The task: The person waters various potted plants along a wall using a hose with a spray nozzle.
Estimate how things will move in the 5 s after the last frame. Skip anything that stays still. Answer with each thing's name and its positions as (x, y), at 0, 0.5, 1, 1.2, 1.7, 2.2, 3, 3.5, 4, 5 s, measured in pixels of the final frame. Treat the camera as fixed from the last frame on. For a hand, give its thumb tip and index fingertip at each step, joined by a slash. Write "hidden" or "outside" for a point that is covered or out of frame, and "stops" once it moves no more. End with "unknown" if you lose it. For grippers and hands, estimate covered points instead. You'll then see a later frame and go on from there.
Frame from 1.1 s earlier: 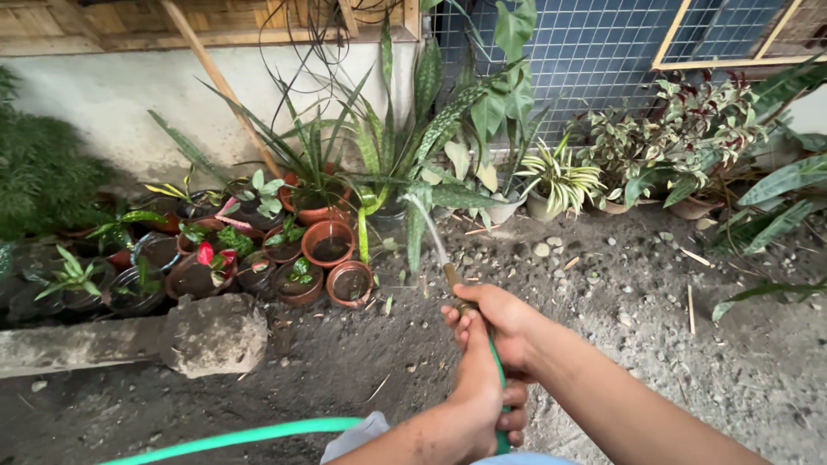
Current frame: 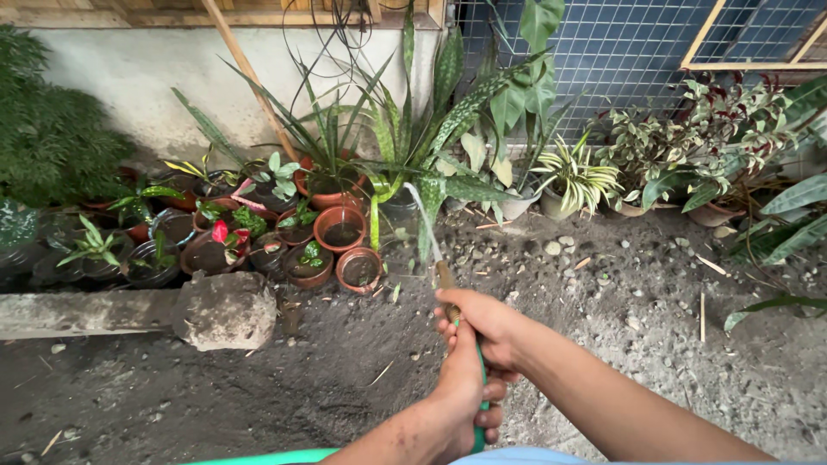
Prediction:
green garden hose with brass nozzle: (481, 362) (477, 364) (475, 365) (473, 366) (471, 367) (469, 366) (461, 362) stops
left hand: (458, 317)/(508, 380) (454, 322)/(502, 385) (453, 324)/(500, 384) (453, 325)/(500, 384) (449, 325)/(497, 381) (449, 324)/(497, 381) (438, 321)/(488, 374) stops
right hand: (439, 296)/(442, 316) (438, 327)/(436, 323) (435, 327)/(439, 328) (435, 328)/(439, 326) (431, 328)/(435, 327) (432, 328)/(436, 327) (421, 319)/(425, 321) stops

